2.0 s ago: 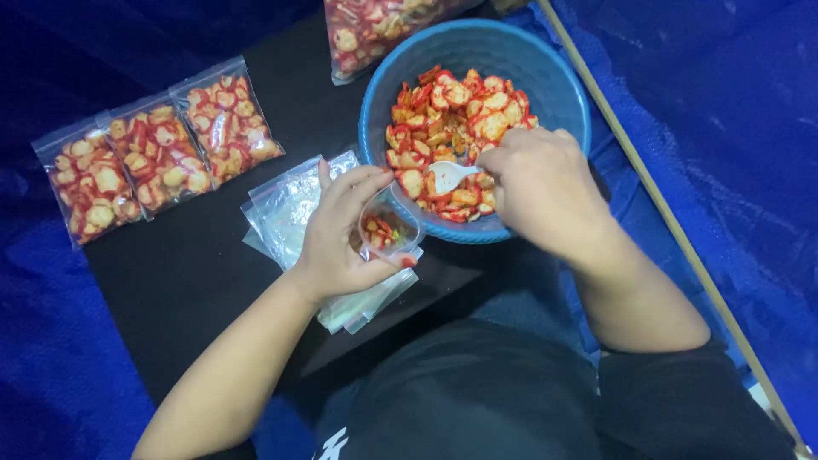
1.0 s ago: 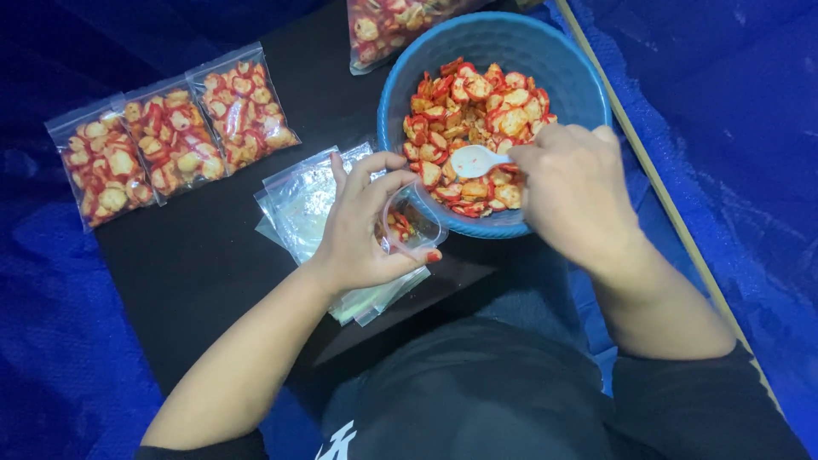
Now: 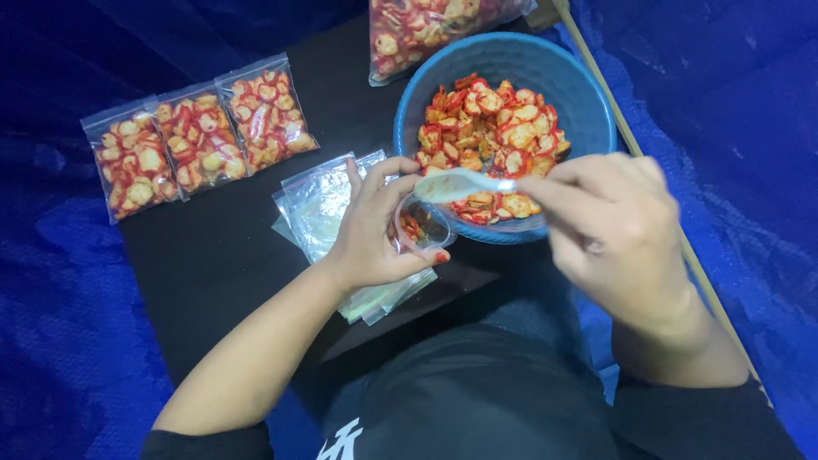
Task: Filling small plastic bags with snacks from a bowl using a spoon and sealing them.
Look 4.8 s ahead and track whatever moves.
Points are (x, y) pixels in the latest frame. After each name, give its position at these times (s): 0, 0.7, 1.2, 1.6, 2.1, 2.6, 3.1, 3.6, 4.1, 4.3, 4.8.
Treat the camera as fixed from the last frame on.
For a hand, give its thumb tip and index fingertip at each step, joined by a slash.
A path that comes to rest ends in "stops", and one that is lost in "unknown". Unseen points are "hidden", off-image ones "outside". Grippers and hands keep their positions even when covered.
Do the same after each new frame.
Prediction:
white plastic spoon: (483, 184) (525, 153) (557, 133) (523, 131) (499, 139) (497, 140) (503, 144) (472, 187) (521, 142) (516, 146) (510, 152)
right hand: (549, 190)/(520, 189) (564, 167)/(543, 165) (601, 156)/(591, 153) (552, 135)/(553, 155) (528, 152)/(527, 156) (521, 151)/(522, 157) (544, 141)/(529, 139) (532, 190)/(511, 186) (560, 155)/(548, 145) (558, 159)/(544, 148) (553, 156)/(539, 156)

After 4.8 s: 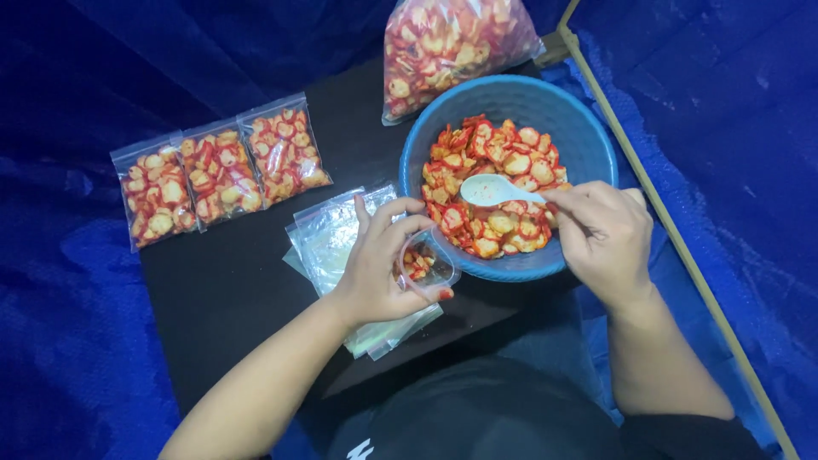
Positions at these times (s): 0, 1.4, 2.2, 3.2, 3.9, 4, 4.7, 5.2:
white plastic spoon: (516, 194) (516, 199) (524, 183) (529, 180) (543, 175) (531, 170) (516, 169) (524, 173)
right hand: (560, 199)/(545, 199) (558, 203)/(540, 203) (551, 195)/(553, 200) (569, 184)/(552, 173) (590, 191)/(564, 176) (569, 192)/(575, 188) (556, 172)/(538, 167) (566, 167)/(552, 161)

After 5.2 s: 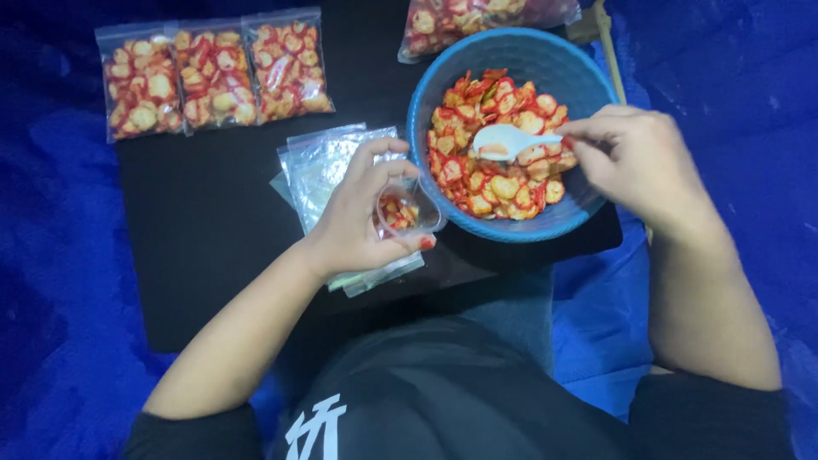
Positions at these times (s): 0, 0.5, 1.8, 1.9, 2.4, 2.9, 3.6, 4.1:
white plastic spoon: (532, 139) (502, 141) (529, 141) (533, 136) (531, 143) (540, 169) stops
small clear zip bag of snacks: (405, 211) (386, 209) (401, 197) (402, 198) (395, 200) (347, 240) (334, 263) (337, 248)
left hand: (430, 236)/(420, 175) (415, 233)/(398, 169) (437, 228)/(410, 164) (434, 220)/(416, 158) (428, 220)/(414, 159) (339, 213)/(316, 158) (354, 302)/(317, 222) (348, 283)/(308, 211)
right hand: (574, 140)/(562, 132) (581, 173)/(536, 150) (565, 149)/(549, 140) (573, 145)/(559, 136) (592, 174)/(558, 154) (513, 221)/(533, 174) (354, 279)/(342, 223) (355, 276)/(348, 216)

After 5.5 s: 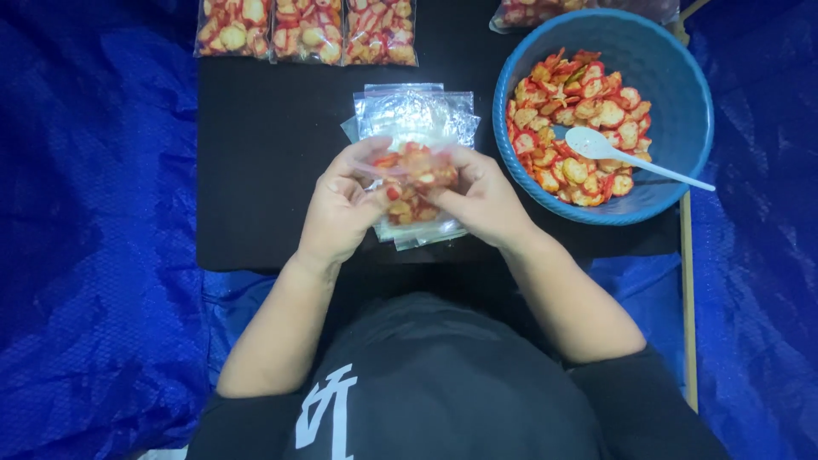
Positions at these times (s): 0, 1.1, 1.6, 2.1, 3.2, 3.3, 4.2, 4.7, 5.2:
small clear zip bag of snacks: (412, 181) (409, 174) (410, 177) (412, 185) (413, 209) (416, 207) (401, 203) (377, 185) (365, 181)
left hand: (402, 189)/(387, 139) (399, 131)/(399, 123) (411, 165)/(404, 156) (412, 174)/(408, 165) (427, 193)/(414, 187) (425, 194)/(414, 187) (387, 197)/(391, 157) (362, 178)/(367, 151) (368, 188)/(365, 154)
right hand: (414, 193)/(415, 170) (416, 120)/(415, 113) (416, 160)/(414, 153) (415, 171)/(415, 170) (411, 184)/(412, 189) (416, 192)/(418, 143) (435, 209)/(444, 128) (416, 209)/(406, 200) (419, 223)/(404, 196)

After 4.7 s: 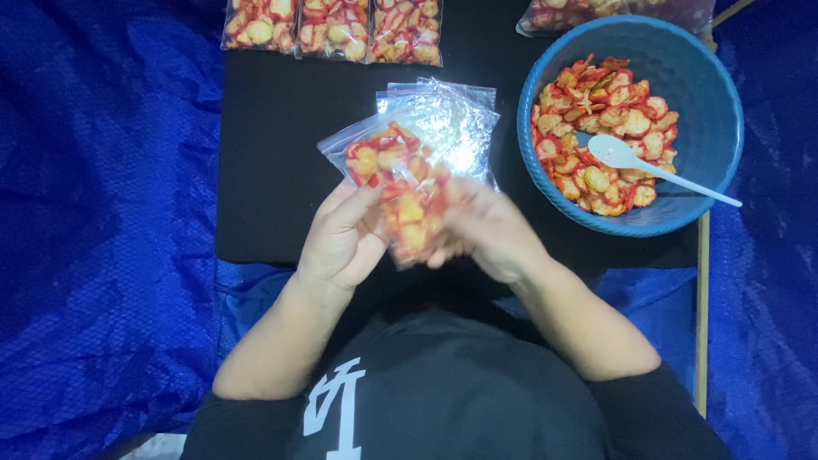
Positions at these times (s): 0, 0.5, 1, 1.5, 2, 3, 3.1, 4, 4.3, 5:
small clear zip bag of snacks: (397, 187) (386, 181) (333, 132) (340, 108) (489, 25) (479, 16) (480, 16) (479, 5) (478, 26) (478, 26)
left hand: (385, 179)/(390, 152) (389, 189)/(386, 155) (344, 157)/(340, 116) (340, 110)/(337, 85) (476, 13)/outside (493, 75)/(496, 31) (492, 75)/(493, 35) (480, 43)/(494, 10) (455, 31)/outside (418, 113)/(408, 117)
right hand: (436, 212)/(426, 202) (438, 226)/(423, 198) (462, 237)/(461, 175) (468, 225)/(470, 199) (473, 225)/(473, 212) (474, 225)/(471, 220) (474, 227)/(470, 220) (476, 228)/(471, 223) (478, 227)/(473, 224) (481, 215)/(477, 216)

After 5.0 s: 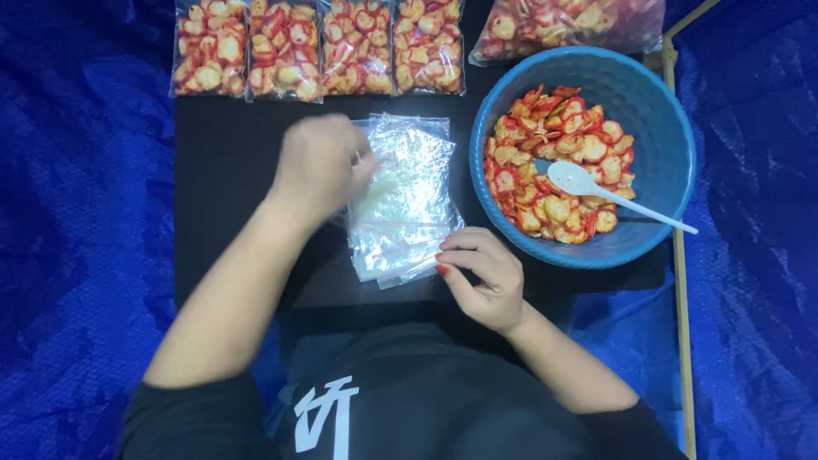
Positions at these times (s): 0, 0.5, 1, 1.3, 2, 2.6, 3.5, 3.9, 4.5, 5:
empty small clear zip bag: (399, 189) (389, 194) (336, 226) (376, 261) (378, 239) (372, 238) (400, 262) (397, 247) (423, 240) (440, 195)
left hand: (372, 155)/(362, 160) (380, 267)/(384, 251) (369, 258)/(373, 253) (399, 275)/(401, 267) (422, 297)/(417, 292) (395, 271)/(387, 292) (326, 257)/(297, 208) (321, 215)/(330, 222) (448, 260)/(456, 194) (444, 232)/(470, 157)
right hand: (436, 262)/(434, 262) (427, 258)/(425, 254) (421, 276)/(422, 272) (401, 298)/(401, 282) (416, 285)/(410, 290) (446, 270)/(447, 263) (431, 302)/(434, 246) (448, 280)/(449, 224) (433, 255)/(431, 214) (454, 244)/(434, 218)

